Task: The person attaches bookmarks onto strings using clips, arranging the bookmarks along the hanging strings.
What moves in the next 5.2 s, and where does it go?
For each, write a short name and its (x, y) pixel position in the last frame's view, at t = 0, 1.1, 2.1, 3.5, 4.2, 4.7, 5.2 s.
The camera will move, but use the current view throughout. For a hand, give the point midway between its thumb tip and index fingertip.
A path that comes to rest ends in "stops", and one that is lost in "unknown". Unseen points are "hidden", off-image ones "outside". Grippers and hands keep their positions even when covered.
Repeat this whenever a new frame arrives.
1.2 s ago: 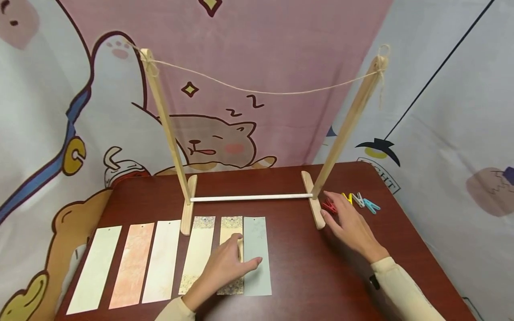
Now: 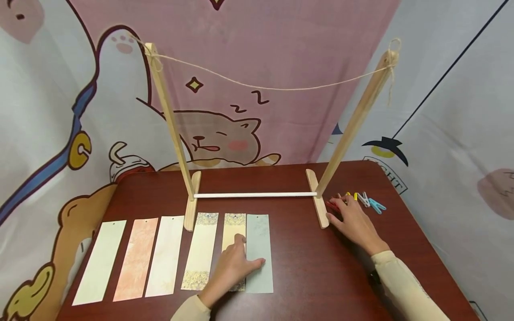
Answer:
gray-green bookmark: (259, 252) (263, 251) (265, 232) (296, 191) (309, 172) (318, 161) (327, 153)
red clip: (331, 206) (335, 204) (340, 197) (341, 164) (355, 127) (362, 109) (368, 85)
left hand: (260, 251) (258, 253) (260, 236) (288, 201) (299, 181) (308, 171) (316, 163)
right hand: (336, 208) (344, 215) (345, 199) (348, 161) (365, 122) (375, 100) (383, 73)

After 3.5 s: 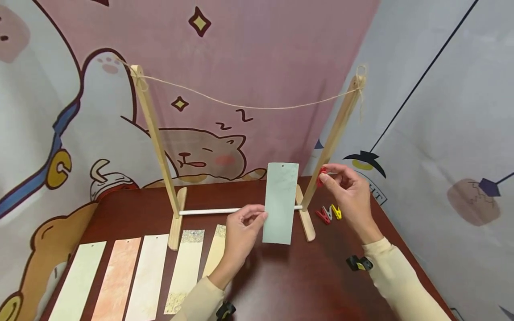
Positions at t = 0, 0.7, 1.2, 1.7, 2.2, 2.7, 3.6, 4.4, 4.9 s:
gray-green bookmark: (280, 203) (292, 184) (301, 174) (309, 166) (318, 156) (319, 153) stops
red clip: (322, 176) (332, 141) (337, 124) (342, 103) (341, 91) (343, 85) (338, 96) (336, 103) (329, 104)
left hand: (273, 213) (283, 194) (292, 184) (299, 175) (305, 166) (307, 162) (311, 159) (311, 161) (305, 162)
right hand: (329, 173) (342, 136) (349, 116) (353, 93) (352, 79) (357, 73) (349, 85) (346, 94) (349, 101)

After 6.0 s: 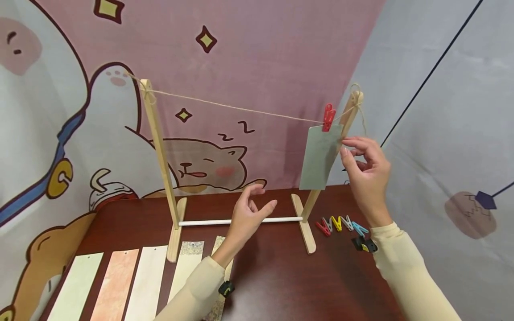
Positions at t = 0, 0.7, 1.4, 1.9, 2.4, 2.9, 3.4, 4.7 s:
left hand: (276, 195) (255, 215) (243, 229) (237, 239) (230, 247) (224, 254) (222, 260) (220, 276)
right hand: (351, 145) (347, 166) (343, 187) (338, 197) (335, 204) (334, 211) (332, 219) (329, 231)

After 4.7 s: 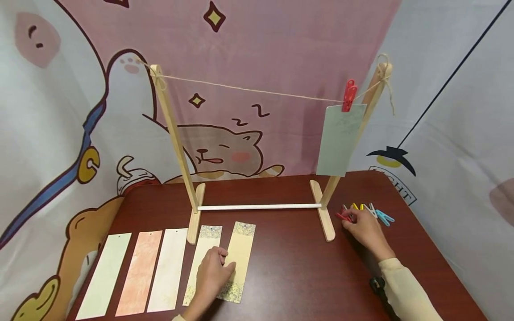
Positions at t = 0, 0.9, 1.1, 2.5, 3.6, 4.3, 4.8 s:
yellow bookmark with patterned ends: (237, 261) (241, 263) (242, 264) (254, 238) (267, 209) (281, 188) (287, 177)
red clip: (345, 216) (345, 218) (345, 214) (335, 198) (326, 165) (323, 139) (315, 114)
left hand: (236, 261) (236, 262) (237, 260) (248, 241) (260, 215) (272, 196) (278, 184)
right hand: (349, 220) (350, 222) (351, 218) (340, 199) (333, 164) (330, 135) (322, 109)

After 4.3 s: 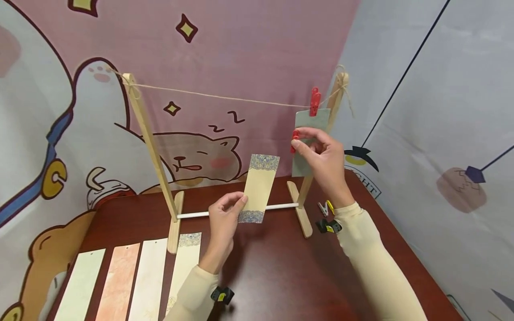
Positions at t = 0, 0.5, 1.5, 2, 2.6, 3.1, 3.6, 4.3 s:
yellow bookmark with patterned ends: (259, 189) (263, 178) (271, 158) (274, 152) (277, 149) (279, 147) (276, 152) (275, 152)
red clip: (295, 141) (286, 119) (291, 96) (288, 98) (284, 104) (286, 106) (284, 110) (282, 113)
left hand: (251, 197) (257, 186) (264, 167) (266, 162) (270, 159) (271, 158) (269, 162) (248, 183)
right hand: (300, 137) (292, 114) (295, 88) (292, 90) (286, 96) (288, 98) (293, 96) (303, 119)

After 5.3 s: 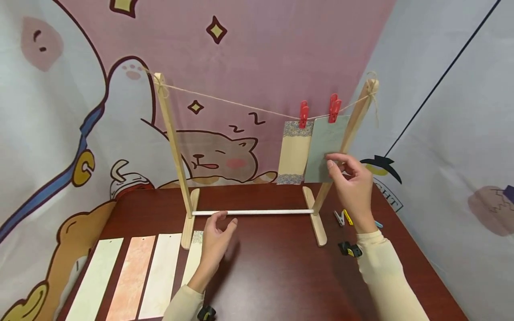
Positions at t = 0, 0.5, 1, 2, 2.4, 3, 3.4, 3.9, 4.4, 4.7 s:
cream bookmark with patterned ends: (193, 263) (193, 263) (193, 263) (206, 259) (205, 260) (203, 264) (205, 266) (202, 270) stops
left hand: (237, 218) (225, 226) (217, 235) (204, 254) (203, 260) (201, 273) (198, 275) (195, 274) stops
right hand: (334, 159) (338, 172) (341, 182) (342, 195) (341, 201) (342, 210) (344, 216) (345, 218) (343, 226) (340, 226)

